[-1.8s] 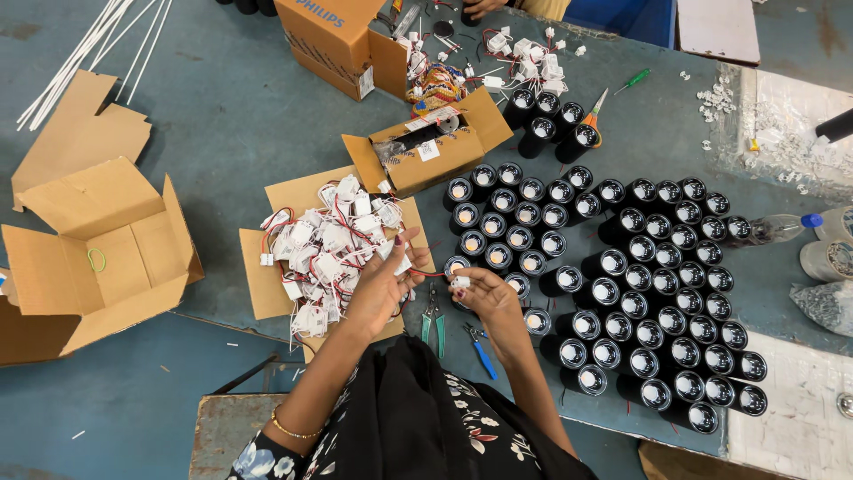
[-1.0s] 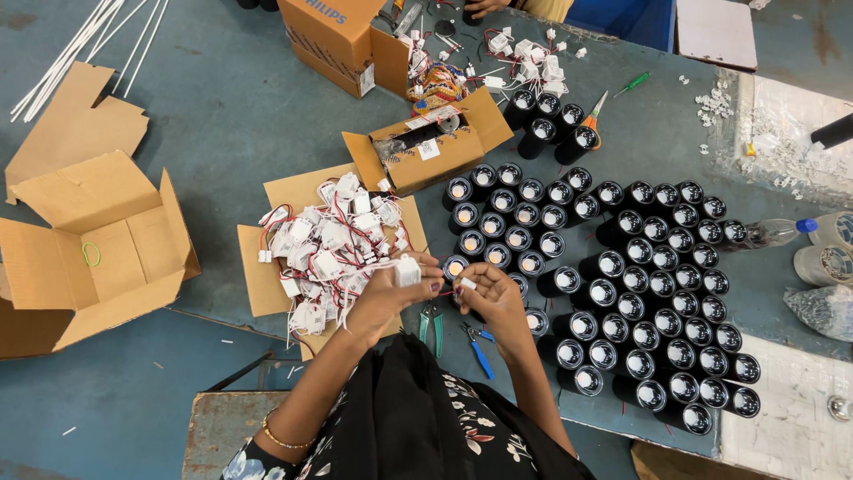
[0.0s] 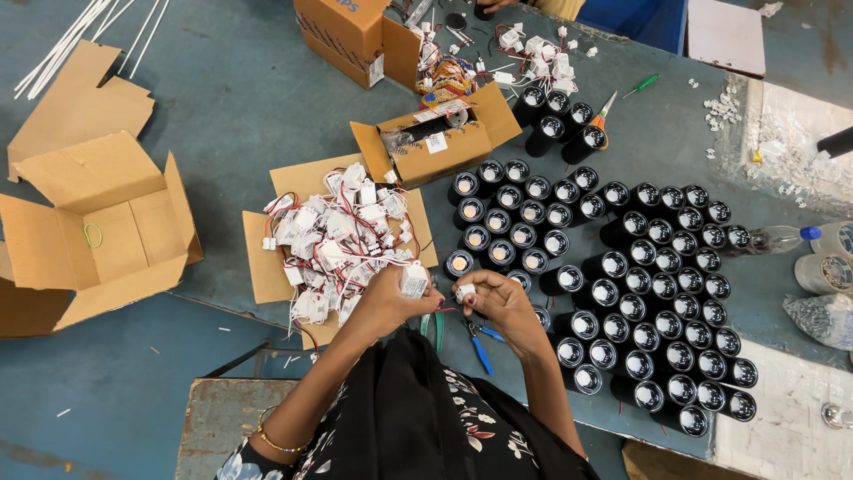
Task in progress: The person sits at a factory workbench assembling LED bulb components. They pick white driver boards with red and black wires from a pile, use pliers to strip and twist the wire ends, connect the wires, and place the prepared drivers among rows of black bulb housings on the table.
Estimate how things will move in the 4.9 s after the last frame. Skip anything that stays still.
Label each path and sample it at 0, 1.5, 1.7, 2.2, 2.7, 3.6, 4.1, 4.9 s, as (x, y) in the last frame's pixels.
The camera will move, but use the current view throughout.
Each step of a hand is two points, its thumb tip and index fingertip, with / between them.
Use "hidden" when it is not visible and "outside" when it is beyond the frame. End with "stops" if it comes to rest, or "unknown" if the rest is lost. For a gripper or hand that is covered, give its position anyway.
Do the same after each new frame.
white LED driver with red and black wires: (414, 281) (429, 287) (428, 287) (410, 251) (415, 277) (421, 307) (421, 301) (421, 296)
left hand: (440, 302)/(428, 294) (439, 304)/(428, 288) (439, 300)/(428, 284) (431, 279)/(397, 234) (437, 282)/(436, 278) (435, 289)/(438, 289) (435, 283)/(436, 283) (433, 279)/(439, 277)
right hand: (465, 295)/(457, 287) (458, 311)/(450, 301) (457, 314)/(449, 302) (470, 287)/(455, 285) (465, 284)/(455, 286) stops

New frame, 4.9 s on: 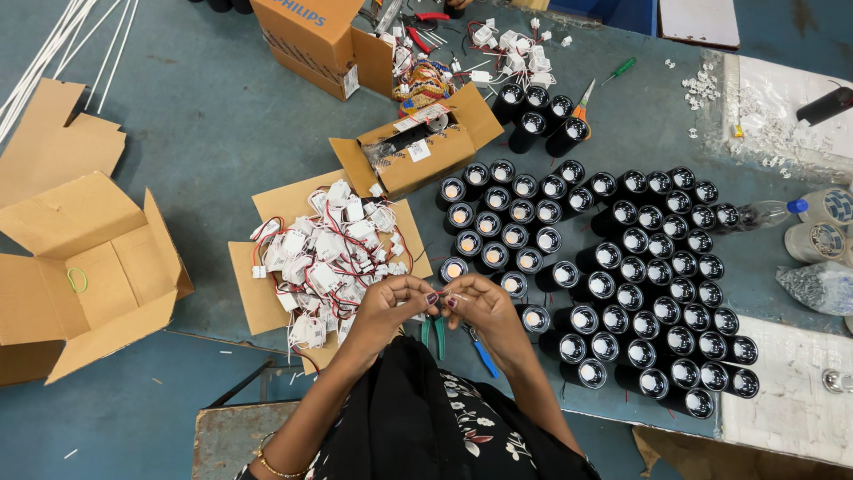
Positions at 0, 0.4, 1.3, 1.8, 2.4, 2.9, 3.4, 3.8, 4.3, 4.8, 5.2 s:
white LED driver with red and black wires: (417, 316) (420, 315) (398, 308) (400, 310) (398, 308) hidden hidden hidden (439, 274) (458, 108) (457, 122)
left hand: (427, 298)/(433, 294) (429, 294)/(435, 293) (431, 304)/(433, 302) (433, 311)/(432, 308) (426, 310)/(428, 305) (424, 318)/(438, 313) (419, 317)/(433, 312) (423, 318)/(435, 313) (402, 273)/(402, 253) (353, 255)/(353, 236) (347, 262)/(345, 238)
right hand: (454, 298)/(446, 294) (455, 296)/(454, 289) (463, 317)/(455, 303) (457, 314)/(448, 303) (468, 301)/(452, 294) (464, 314)/(450, 299) (459, 316)/(448, 302) (451, 312)/(444, 300) (466, 266)/(460, 253) (448, 92)/(452, 81) (430, 135)/(433, 112)

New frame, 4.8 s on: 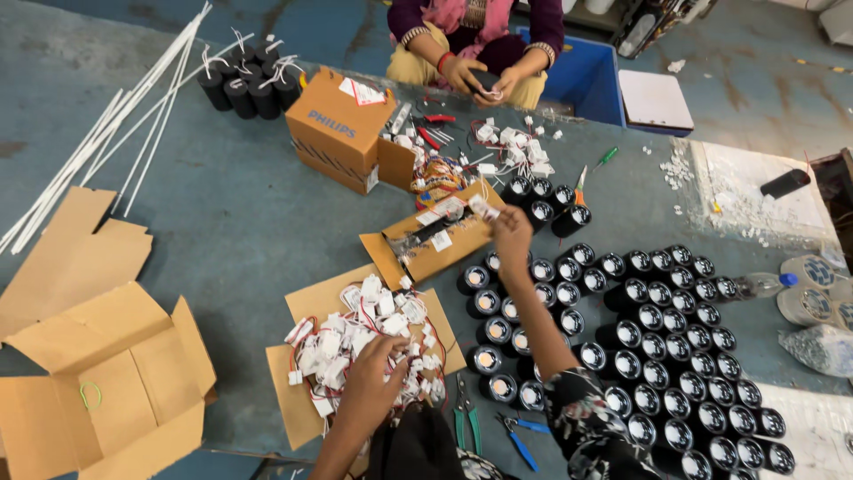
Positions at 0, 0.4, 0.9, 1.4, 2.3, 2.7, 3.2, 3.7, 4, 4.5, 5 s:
white LED driver with red and black wires: hidden hidden hidden (368, 384) (430, 408) (428, 426) (425, 448) (443, 459) (437, 461) (439, 455) (442, 448)
blue-handled wire cutters: (517, 433) (517, 433) (517, 433) (517, 433) (517, 433) (517, 433) (516, 433) (524, 436) (494, 433) (491, 429) (510, 423)
left hand: (407, 362)/(404, 342) (399, 370)/(396, 344) (371, 384)/(365, 364) (380, 392)/(362, 365) (416, 400)/(406, 392) (499, 416)/(505, 406) (429, 399)/(448, 388) (447, 409)/(461, 428) (454, 418)/(466, 439) (470, 420)/(480, 442) (468, 418)/(476, 428)
right hand: (487, 204)/(488, 194) (468, 238)/(468, 217) (500, 406)/(492, 396) (502, 441)/(504, 414) (488, 385)/(475, 374) (508, 394)/(495, 382) (513, 457)/(534, 398) (529, 464)/(510, 446) (507, 477)/(487, 460) (500, 472)/(490, 460) (504, 451)/(504, 456)

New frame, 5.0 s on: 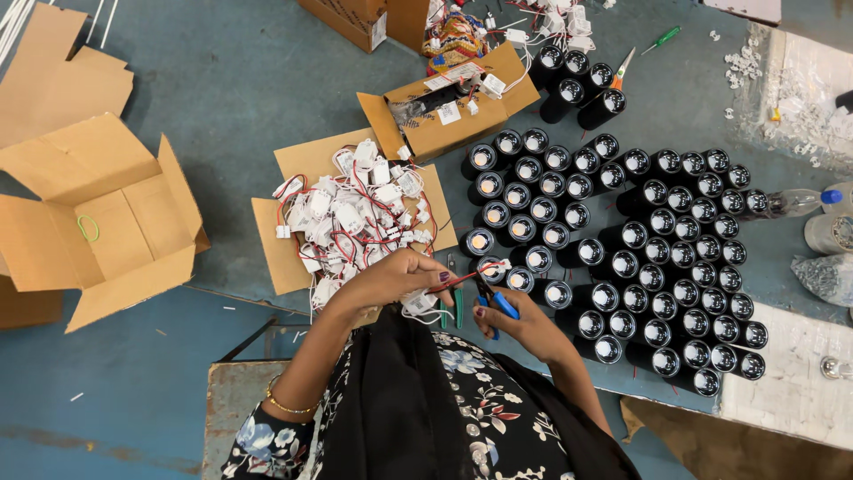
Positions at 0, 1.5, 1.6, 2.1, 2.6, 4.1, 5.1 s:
white LED driver with red and black wires: (417, 303) (417, 306) (417, 306) (417, 304) (411, 294) (412, 340) (417, 322)
blue-handled wire cutters: (493, 300) (479, 314) (479, 314) (478, 308) (486, 296) hidden hidden
green-handled wire stripper: (453, 304) (453, 304) (453, 304) (453, 304) (453, 304) (483, 322) (493, 315)
left hand: (446, 278)/(455, 290) (447, 293)/(456, 289) (447, 294)/(457, 292) (448, 288)/(457, 286) (429, 263)/(438, 259) (420, 309)/(423, 302) (424, 290)/(430, 284)
right hand: (479, 314)/(479, 319) (462, 336)/(460, 324) (462, 337)/(460, 328) (458, 320)/(473, 328) (460, 300)/(466, 305) (484, 310)/(470, 300) (484, 317)/(448, 302)

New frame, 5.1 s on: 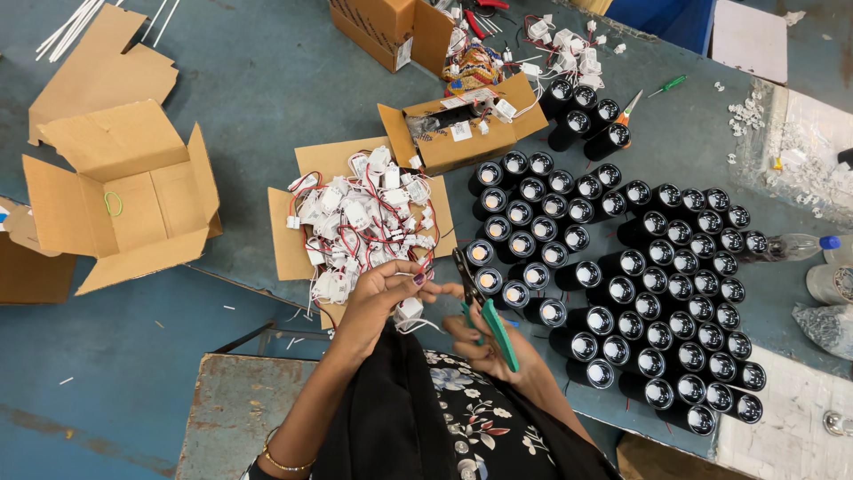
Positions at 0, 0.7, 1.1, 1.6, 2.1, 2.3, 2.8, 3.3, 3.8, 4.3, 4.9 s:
green-handled wire stripper: (482, 305) (465, 315) (460, 318) (461, 316) (467, 317) (467, 317) (469, 320) (494, 312) (465, 309) (469, 316) (475, 311)
right hand: (474, 310)/(441, 295) (453, 349)/(436, 286) (461, 337)/(436, 289) (466, 342)/(439, 295) (466, 353)/(445, 303) (466, 353)/(445, 308) (483, 342)/(446, 311) (479, 342)/(460, 284) (450, 371)/(455, 280) (480, 338)/(463, 283) (474, 359)/(461, 286)

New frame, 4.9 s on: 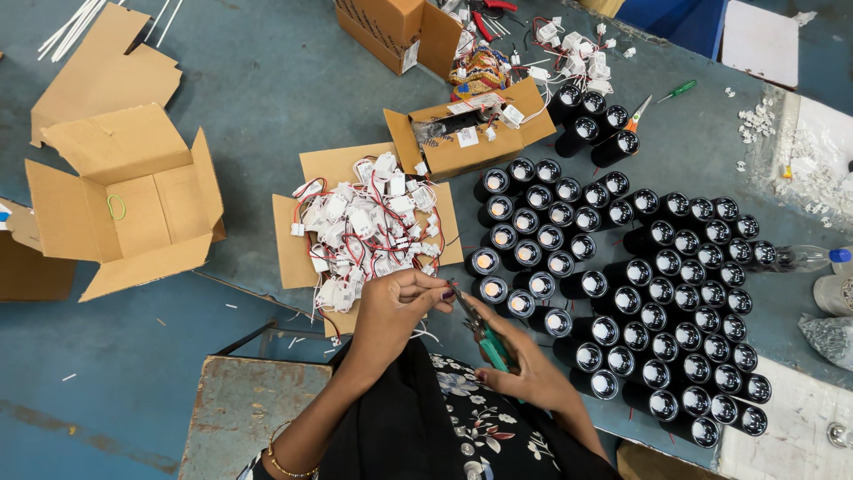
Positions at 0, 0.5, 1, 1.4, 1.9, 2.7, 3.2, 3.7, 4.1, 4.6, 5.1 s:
white LED driver with red and black wires: hidden hidden (397, 310) (397, 322) (413, 323) (460, 311) (450, 312) (451, 316) (450, 315) (452, 311) (420, 313)
green-handled wire stripper: (484, 335) (485, 333) (497, 335) (486, 331) (498, 320) (516, 329) (509, 332) (502, 333) (501, 332) (500, 330) (497, 336)
left hand: (442, 290)/(445, 286) (412, 296)/(416, 289) (413, 283)/(423, 284) (412, 279)/(415, 283) (416, 273)/(426, 280) (466, 286)/(473, 279) (457, 282)/(463, 281) (460, 286)/(468, 282) (460, 286)/(466, 280) (465, 287)/(470, 281) (452, 288)/(458, 290)
right hand: (481, 379)/(468, 301) (480, 370)/(472, 293) (495, 373)/(484, 293) (478, 360)/(472, 301) (493, 350)/(475, 293) (496, 347)/(487, 292) (492, 354)/(476, 297) (487, 350)/(474, 301) (511, 337)/(474, 301) (489, 358)/(485, 298) (498, 345)/(466, 310)

